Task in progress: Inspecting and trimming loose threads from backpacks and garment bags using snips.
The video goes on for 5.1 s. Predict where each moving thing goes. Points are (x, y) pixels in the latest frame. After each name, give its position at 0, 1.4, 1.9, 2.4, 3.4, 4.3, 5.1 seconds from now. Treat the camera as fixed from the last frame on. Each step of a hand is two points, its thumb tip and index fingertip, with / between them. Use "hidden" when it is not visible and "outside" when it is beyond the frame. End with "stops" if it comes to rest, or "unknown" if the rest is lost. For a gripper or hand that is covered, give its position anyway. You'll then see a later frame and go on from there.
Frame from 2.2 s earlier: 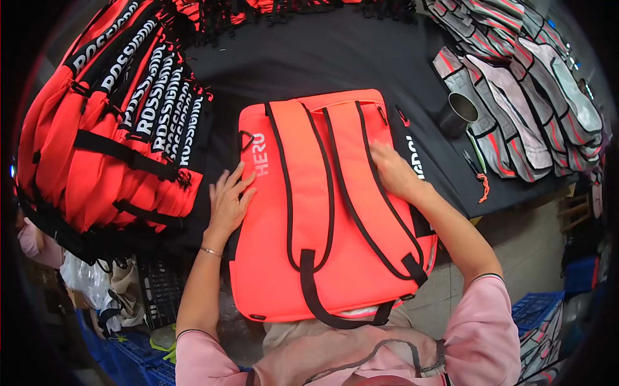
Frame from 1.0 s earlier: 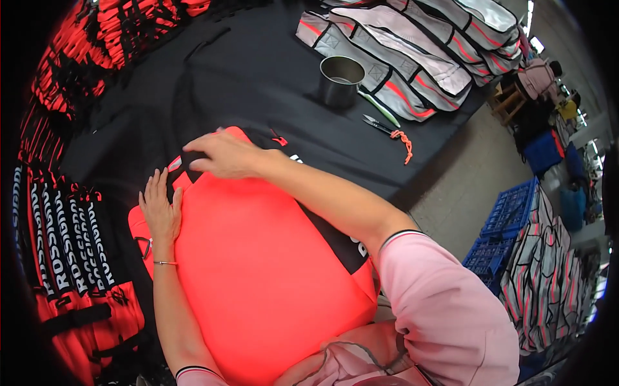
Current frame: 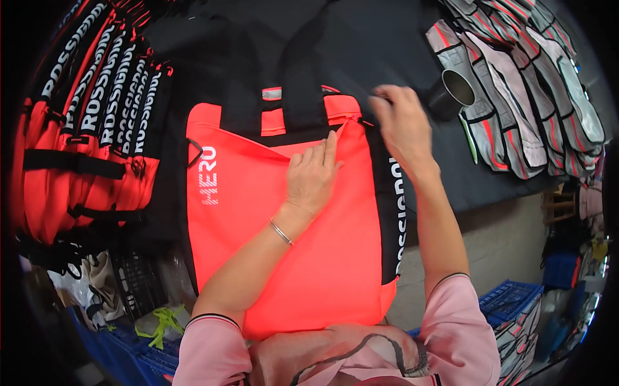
thread snips with orange cord: (385, 98) (357, 96) (347, 97) (334, 120) (350, 97) (349, 99) (315, 117)
left hand: (337, 163)/(333, 133) (332, 136)/(330, 133) (317, 130)/(313, 132) (317, 130)/(314, 130) (300, 133)/(298, 127) (298, 140)/(293, 132) (293, 136)/(288, 134)
right hand: (378, 103)/(385, 91) (342, 114)/(353, 96) (341, 110)/(353, 89) (337, 123)/(342, 111) (341, 113)/(348, 93) (341, 113)/(345, 94) (319, 121)/(324, 108)

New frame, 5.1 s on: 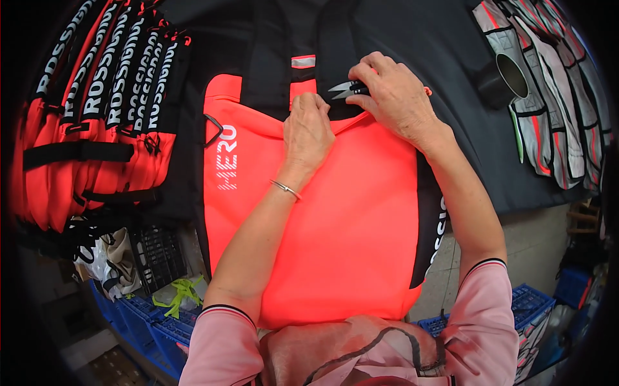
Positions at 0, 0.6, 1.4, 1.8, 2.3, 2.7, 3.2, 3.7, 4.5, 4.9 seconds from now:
neon red HERO backpack: (317, 198) (316, 196) (317, 196) (310, 196) (322, 227) (313, 219) (319, 221) (316, 217) (317, 225) (315, 237)
thread snips with orange cord: (350, 89) (342, 100) (362, 17) (369, 136) (451, 128) (395, 192) (388, 229) (401, 229) (388, 209) (475, 304)
left hand: (323, 109)/(318, 106) (324, 109)/(319, 106) (335, 130)/(329, 127) (241, 3)/(259, 6) (370, 203)/(376, 162) (346, 228)/(350, 219) (345, 231)/(353, 226) (343, 234)/(353, 229) (349, 288)/(370, 276) (343, 269)/(322, 261)
right hand: (354, 94)/(361, 79) (344, 102)/(344, 92) (345, 30)/(353, 22) (343, 130)/(339, 102) (399, 113)/(402, 122) (387, 188)/(378, 180) (386, 237)/(395, 225) (386, 240)/(397, 228) (368, 230)/(374, 195) (453, 316)/(464, 290)

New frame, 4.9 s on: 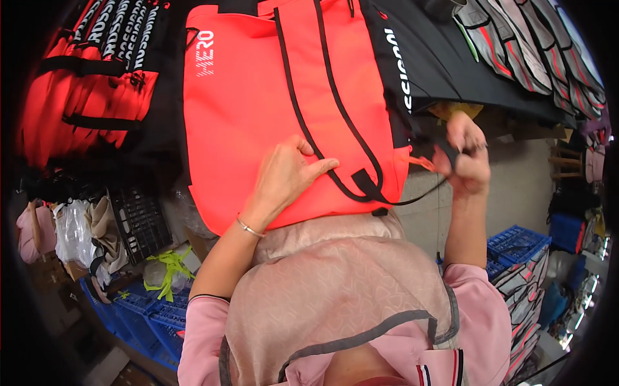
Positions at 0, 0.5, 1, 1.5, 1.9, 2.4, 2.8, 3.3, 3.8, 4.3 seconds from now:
thread snips with orange cord: (471, 147) (423, 154) (370, 112) (366, 130) (362, 162) (358, 158) (357, 159) (366, 149) (371, 145) (366, 147)
left hand: (327, 161)/(304, 157) (323, 137)/(309, 128) (337, 172)/(327, 151) (304, 165)/(302, 168) (304, 163)/(304, 162) (305, 165)/(316, 156) (305, 162)/(306, 160) (325, 164)/(327, 147) (330, 167)/(302, 167) (325, 166)/(323, 148)
right hand: (454, 161)/(454, 140) (404, 161)/(399, 142) (334, 117)/(348, 128) (342, 140)/(350, 128) (364, 170)/(372, 150) (362, 168)/(367, 150) (361, 168)/(367, 150) (359, 158)/(361, 147) (367, 153)/(375, 136) (363, 156)/(372, 139)

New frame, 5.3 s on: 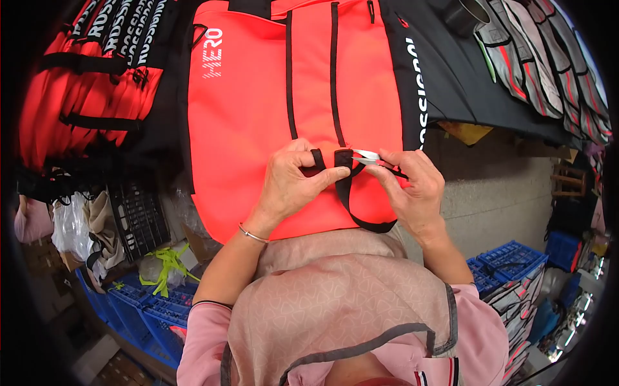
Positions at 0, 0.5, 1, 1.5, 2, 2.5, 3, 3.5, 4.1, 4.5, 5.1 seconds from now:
neon red HERO backpack: (298, 116) (297, 116) (298, 119) (298, 120) (301, 118) (301, 113) (292, 107) (290, 106) (298, 106) stops
thread snips with orange cord: (375, 160) (371, 158) (365, 155) (460, 148) (374, 195) (380, 109) (387, 146) outside (304, 8) (292, 14) (285, 28)
left hand: (342, 172)/(334, 161) (340, 175)/(332, 165) (340, 185)/(326, 178) (338, 184)/(334, 170) (330, 180)/(338, 170) (327, 169)/(332, 175) (303, 116)/(305, 74) (267, 13)/(264, 4) (277, 31)/(271, 27) (264, 31)/(256, 32) (264, 27)/(257, 32)
right hand: (372, 168)/(384, 155) (370, 162)/(381, 152) (357, 164)/(357, 157) (442, 150)/(444, 158) (368, 197)/(381, 160) (356, 122)/(356, 127) (369, 176)/(356, 152) outside (299, 11)/(306, 15) (285, 15)/(302, 10) (283, 30)/(299, 24)

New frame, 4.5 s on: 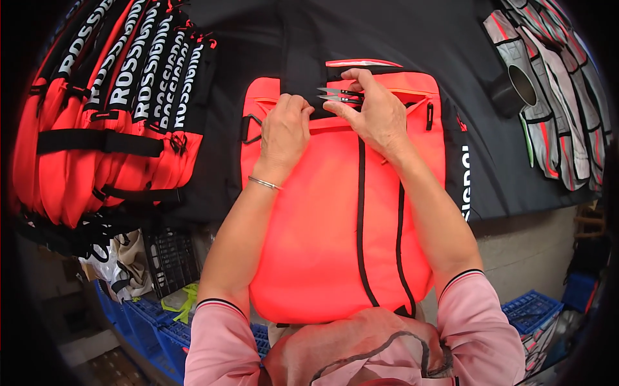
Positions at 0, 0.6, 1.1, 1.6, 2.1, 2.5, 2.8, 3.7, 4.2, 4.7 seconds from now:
thread snips with orange cord: (341, 96) (333, 109) (343, 99) (363, 63) (356, 73) (342, 92) (340, 96) (338, 99) (352, 72) (323, 80)
left hand: (311, 109)/(303, 110) (310, 104)/(303, 108) (316, 110)/(307, 115) (310, 91)/(291, 73) (318, 86)/(303, 95) (308, 77)/(288, 95) (311, 75)/(295, 93) (310, 75)/(300, 91) (283, 57)/(299, 71) (292, 75)/(285, 95)
right hand: (335, 98)/(351, 90) (331, 110)/(348, 105) (333, 95)/(349, 96) (370, 55)/(361, 70) (352, 74)/(352, 74) (339, 99)/(355, 89) (339, 104)/(354, 96) (339, 104)/(354, 96) (358, 74)/(361, 71) (322, 85)/(334, 75)

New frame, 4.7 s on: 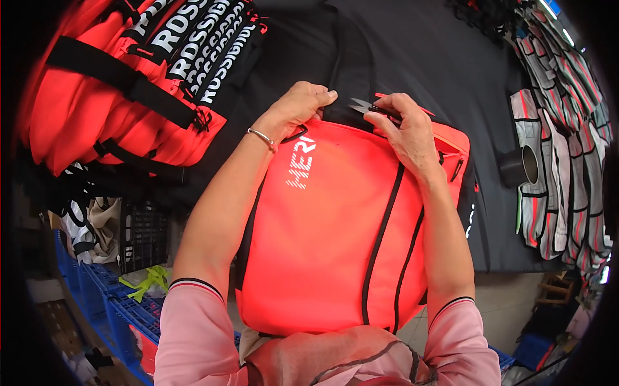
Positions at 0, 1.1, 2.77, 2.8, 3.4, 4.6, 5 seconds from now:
thread snips with orange cord: (371, 109) (358, 110) (367, 104) (366, 105) (356, 112) (386, 115) (350, 115)
right hand: (370, 114)/(382, 108) (356, 115)/(368, 110) (360, 112)/(376, 108) (361, 111)/(376, 107) (355, 116)/(370, 112) (357, 116)/(364, 108) (352, 122)/(364, 112)

